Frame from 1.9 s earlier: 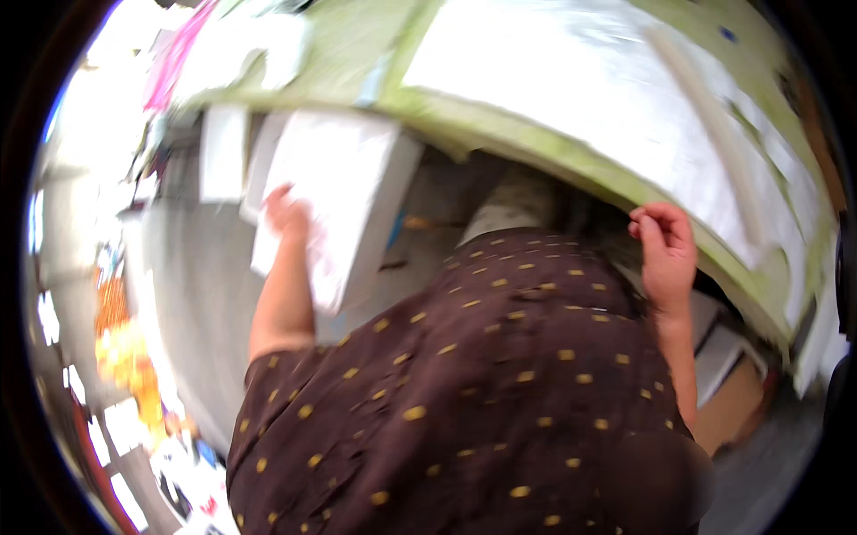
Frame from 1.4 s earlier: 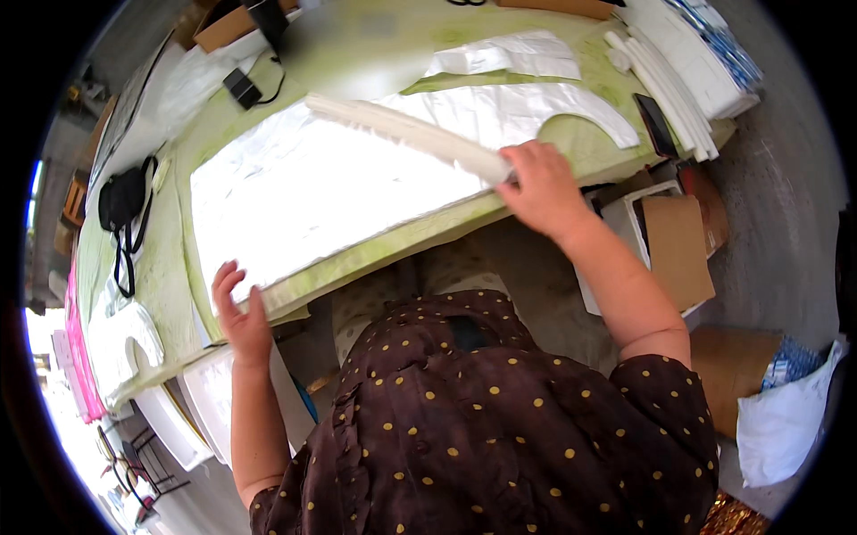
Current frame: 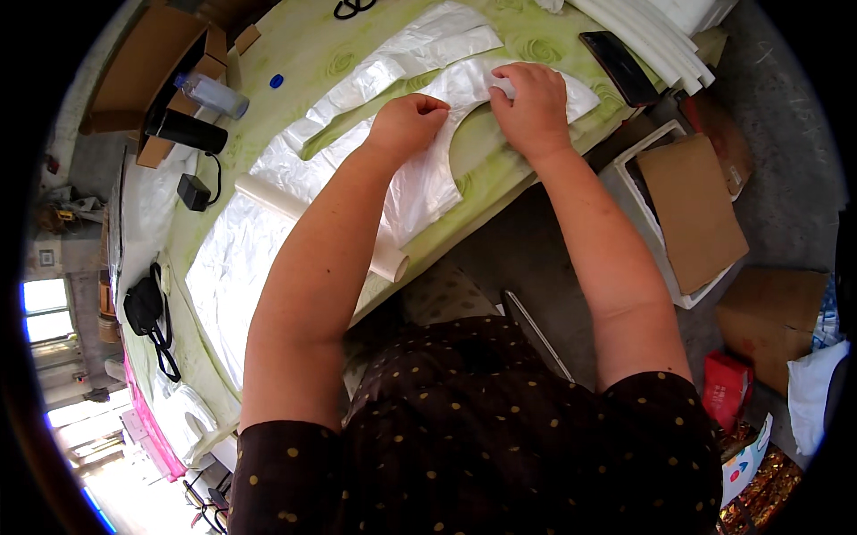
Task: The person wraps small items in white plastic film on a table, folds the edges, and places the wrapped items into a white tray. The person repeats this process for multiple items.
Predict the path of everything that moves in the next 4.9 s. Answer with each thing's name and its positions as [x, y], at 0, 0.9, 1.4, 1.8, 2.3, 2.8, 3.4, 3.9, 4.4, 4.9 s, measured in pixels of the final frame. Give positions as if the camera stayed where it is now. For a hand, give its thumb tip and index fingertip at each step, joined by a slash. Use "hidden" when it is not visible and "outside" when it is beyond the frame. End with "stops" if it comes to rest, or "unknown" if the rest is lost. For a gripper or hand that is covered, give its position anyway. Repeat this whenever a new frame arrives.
white plastic bags with handles: [321, 187] [323, 180] [338, 179] stops
left hand: [443, 115]/[442, 115] [430, 117]/[441, 104] [438, 126]/[447, 106] [442, 131]/[443, 112] [447, 127]/[442, 109] [444, 127]/[431, 100] [441, 127]/[446, 104] [435, 124]/[440, 100] [438, 124]/[442, 100] [434, 122]/[433, 108]
right hand: [496, 90]/[498, 76] [492, 101]/[489, 87] [514, 84]/[523, 59] [430, 119]/[444, 101] [448, 80]/[464, 76] [471, 61]/[482, 52] [509, 94]/[509, 64] [463, 125]/[460, 110] [473, 125]/[472, 103] [479, 129]/[472, 114]

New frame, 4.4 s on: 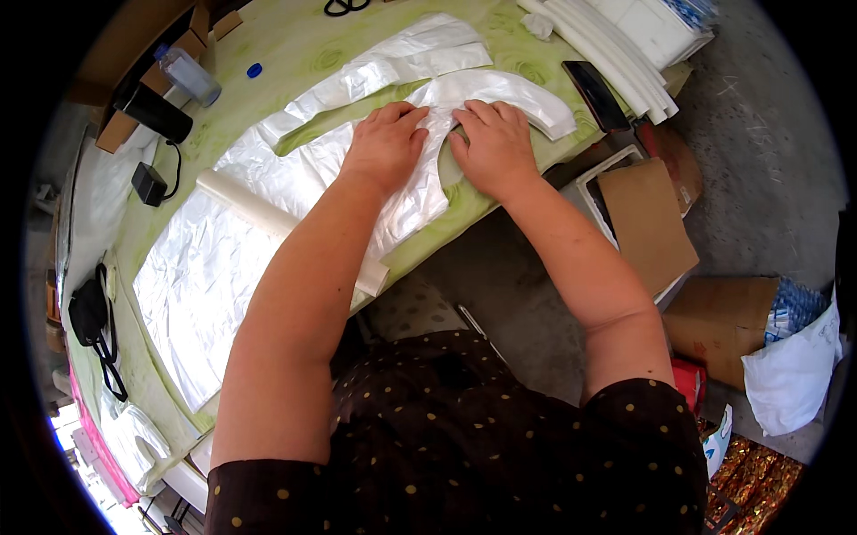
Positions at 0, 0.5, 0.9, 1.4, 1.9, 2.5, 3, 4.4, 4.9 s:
left hand: [421, 133]/[426, 110] [417, 131]/[417, 117] [419, 138]/[432, 116] [410, 134]/[414, 116] [408, 132]/[426, 116] [416, 130]/[423, 110] [407, 127]/[427, 108] [415, 132]/[430, 108] [414, 130]/[411, 98]
right hand: [456, 137]/[458, 115] [462, 141]/[457, 127] [470, 135]/[467, 125] [456, 141]/[449, 120] [487, 113]/[509, 99] [493, 147]/[500, 109] [449, 135]/[467, 94] [505, 85]/[524, 69] [488, 134]/[487, 105]

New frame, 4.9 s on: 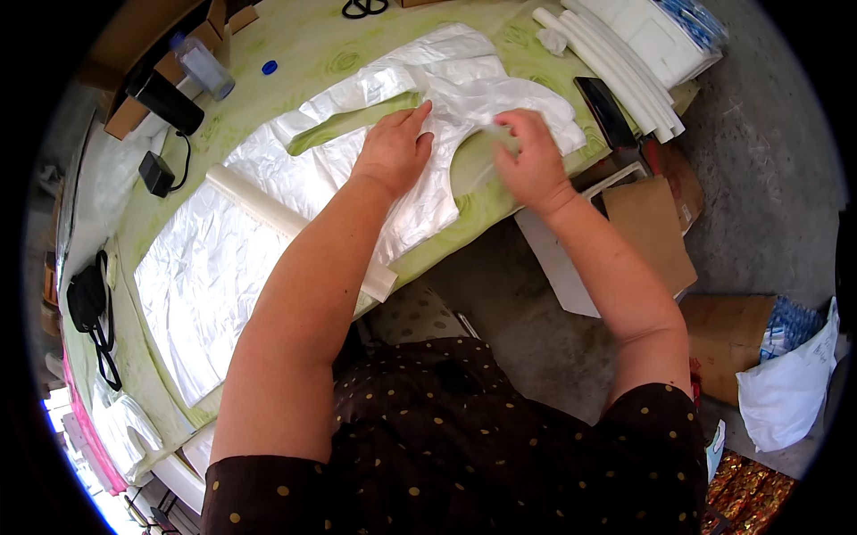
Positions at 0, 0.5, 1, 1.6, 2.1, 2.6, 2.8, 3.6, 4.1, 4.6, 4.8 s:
left hand: [427, 138]/[425, 105] [422, 141]/[441, 114] [418, 136]/[421, 101] [419, 135]/[422, 98] [428, 137]/[427, 102] [428, 145]/[424, 115] [420, 142]/[418, 127] [418, 137]/[429, 117] stops
right hand: [500, 145]/[500, 117] [497, 120]/[502, 101] [450, 153]/[441, 136] [446, 123]/[438, 115] [443, 129]/[436, 118] [488, 137]/[483, 119] [475, 151]/[475, 136] [451, 161]/[443, 150] [531, 114]/[536, 92] [462, 164]/[460, 152] [477, 139]/[480, 129]

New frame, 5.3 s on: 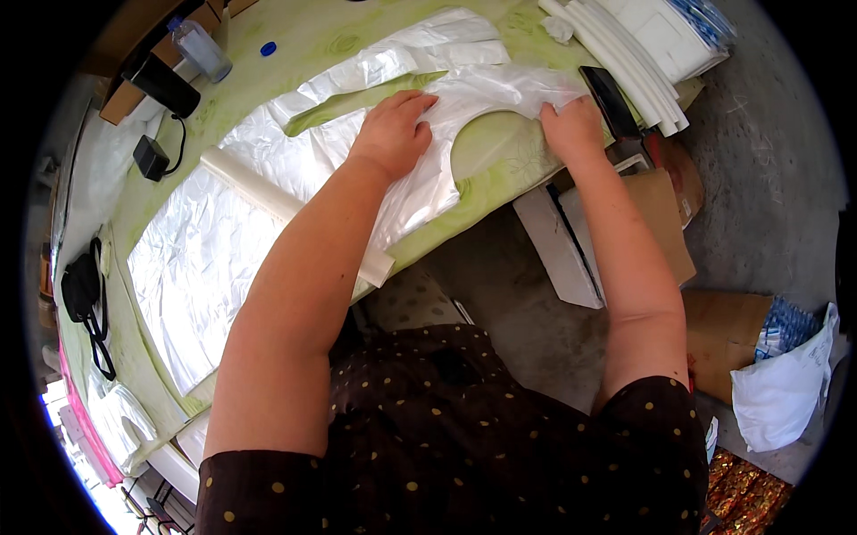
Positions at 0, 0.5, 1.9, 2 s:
right hand: [541, 107]/[551, 95] [458, 153]/[461, 146] [469, 128]/[469, 119] [480, 122]/[481, 112]

